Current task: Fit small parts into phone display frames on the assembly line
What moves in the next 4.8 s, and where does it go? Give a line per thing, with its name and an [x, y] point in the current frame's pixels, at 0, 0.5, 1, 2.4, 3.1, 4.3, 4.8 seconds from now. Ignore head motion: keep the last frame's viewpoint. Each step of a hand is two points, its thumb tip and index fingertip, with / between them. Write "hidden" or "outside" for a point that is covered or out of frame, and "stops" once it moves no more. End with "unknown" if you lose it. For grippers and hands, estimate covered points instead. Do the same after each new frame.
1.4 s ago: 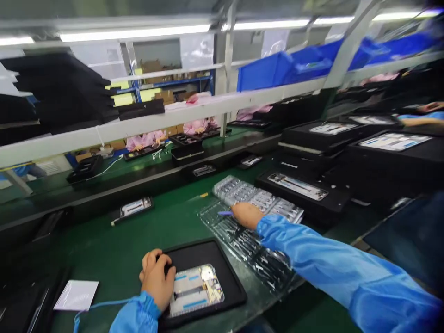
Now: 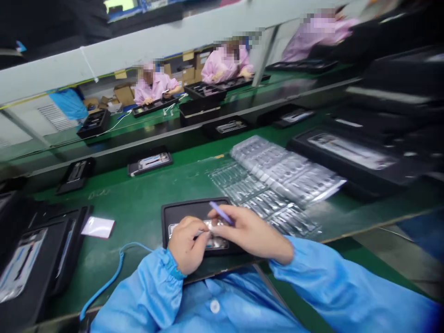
purple plastic spudger: [222, 214] [221, 254] [218, 235] [205, 237] [208, 239] [222, 222] [224, 219]
small thin phone component: [210, 230] [208, 236] [209, 223] [201, 224] stops
left hand: [208, 230]/[212, 233] [207, 242]/[210, 242] [197, 232]/[192, 219] [198, 237]/[191, 226] [197, 238]/[191, 227] [196, 236]/[196, 230] [196, 236]/[195, 229]
right hand: [210, 232]/[208, 222] [217, 243]/[207, 242] [219, 226]/[210, 224] [209, 227]/[202, 226] [214, 231]/[201, 225] [206, 221]/[206, 224] [207, 220]/[208, 221]

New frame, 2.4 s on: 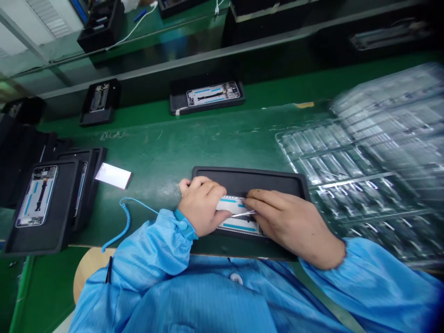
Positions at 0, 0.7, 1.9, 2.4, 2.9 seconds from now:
purple plastic spudger: [243, 215] [246, 217] [284, 207] [290, 205] [289, 209]
left hand: [231, 211]/[224, 196] [230, 211]/[224, 198] [229, 211]/[230, 202] stops
right hand: [253, 205]/[240, 200] [259, 211]/[239, 198] [256, 200]/[251, 202] stops

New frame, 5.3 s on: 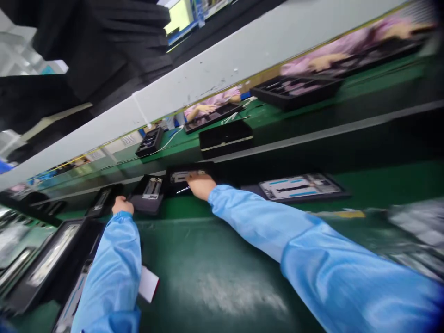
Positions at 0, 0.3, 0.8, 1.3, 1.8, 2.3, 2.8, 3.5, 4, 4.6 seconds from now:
purple plastic spudger: [184, 190] [177, 189] hidden outside outside outside hidden outside outside outside
black tray with phone frame: [191, 178] [180, 194] [199, 227] stops
black tray with phone frame: hidden [111, 202] outside outside outside outside outside outside outside outside

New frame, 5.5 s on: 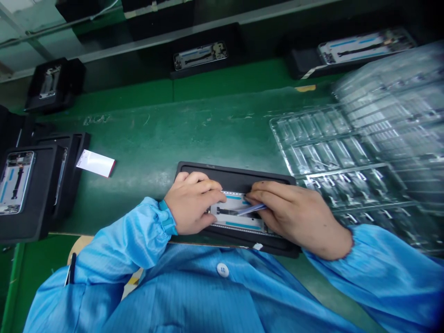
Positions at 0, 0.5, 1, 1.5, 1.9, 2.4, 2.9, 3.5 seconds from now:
purple plastic spudger: [251, 210] [253, 217] [389, 222] [304, 204] [306, 203] [305, 214] [299, 185] [310, 201]
right hand: [258, 197]/[247, 194] [259, 204]/[245, 199] [304, 204]/[279, 192] [266, 196]/[262, 200] [266, 195]/[261, 199] [263, 201]/[255, 203] [264, 187]/[261, 196] [268, 195]/[262, 196]

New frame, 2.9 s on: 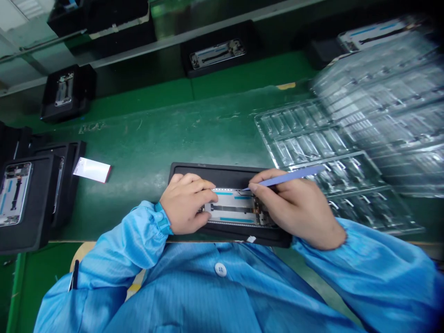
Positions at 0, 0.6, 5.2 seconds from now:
purple plastic spudger: [284, 179] [295, 193] outside
black tray with phone frame: [229, 203] [227, 203] [177, 33]
black tray with phone frame: [66, 92] [66, 92] [57, 50]
left hand: [207, 210]/[215, 202] [208, 210]/[215, 202] [72, 102]/[63, 95]
right hand: [253, 182]/[251, 191] [257, 190]/[252, 192] [430, 82]/[431, 75]

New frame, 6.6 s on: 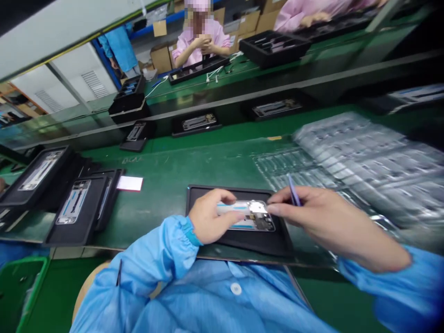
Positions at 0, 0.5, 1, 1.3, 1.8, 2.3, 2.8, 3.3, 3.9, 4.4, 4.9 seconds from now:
purple plastic spudger: [293, 191] [262, 208] [256, 222] [253, 232] [281, 239] [245, 227] [238, 226] [241, 227] [237, 228] [275, 215] [272, 218]
black tray with phone frame: [237, 218] [232, 220] [232, 220] [232, 220] [232, 220] [236, 229] stops
small thin phone component: [264, 208] [236, 213] [240, 218] [236, 225] [241, 228] [240, 214] [237, 215] [235, 215] [234, 214] [240, 215] [240, 215]
left hand: [240, 215]/[233, 203] [231, 210]/[226, 212] [238, 219]/[230, 214] [246, 233]/[240, 227] [247, 231]/[240, 221] [226, 238]/[227, 213] [227, 238]/[230, 214] [228, 239]/[230, 214] [227, 239]/[227, 213] stops
right hand: [263, 202]/[271, 206] [232, 222]/[234, 212] unknown

